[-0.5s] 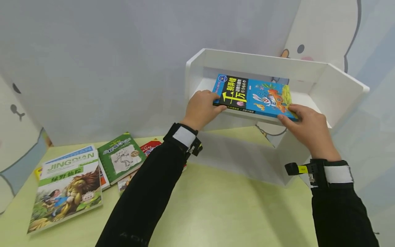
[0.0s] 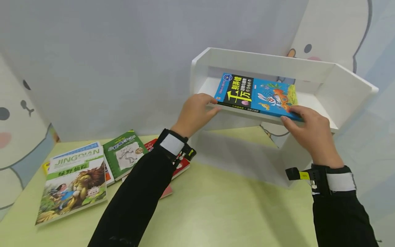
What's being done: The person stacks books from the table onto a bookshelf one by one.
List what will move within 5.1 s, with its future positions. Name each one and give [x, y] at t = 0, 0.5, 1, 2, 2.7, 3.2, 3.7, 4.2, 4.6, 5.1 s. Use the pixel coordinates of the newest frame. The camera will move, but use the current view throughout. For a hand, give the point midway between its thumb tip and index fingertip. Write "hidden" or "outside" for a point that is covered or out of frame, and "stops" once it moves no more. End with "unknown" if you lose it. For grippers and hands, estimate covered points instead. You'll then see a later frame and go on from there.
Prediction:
red Wimpy Kid book: [168, 158] [168, 158] [168, 158] [168, 158] [168, 158] [156, 152] [157, 153] [158, 154] [156, 152] [156, 149]
left hand: [222, 107] [206, 119] [186, 131] [156, 157] [149, 162] [150, 163] [150, 163] [151, 165] [151, 166] [155, 166]
right hand: [287, 113] [269, 117] [237, 128] [202, 153] [192, 159] [191, 160] [190, 160] [189, 161] [188, 157] [191, 152]

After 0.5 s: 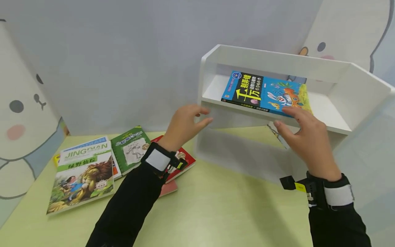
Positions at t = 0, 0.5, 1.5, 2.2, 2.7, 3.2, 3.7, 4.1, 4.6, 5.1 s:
red Wimpy Kid book: [175, 158] [175, 158] [175, 158] [175, 158] [169, 153] [170, 153] [170, 155] [170, 154] [173, 153] [179, 151]
left hand: [214, 117] [193, 129] [163, 153] [156, 158] [156, 160] [156, 160] [157, 161] [157, 162] [161, 162] [164, 158]
right hand: [280, 116] [245, 128] [208, 151] [198, 157] [196, 158] [196, 157] [195, 159] [194, 155] [198, 150] [206, 154]

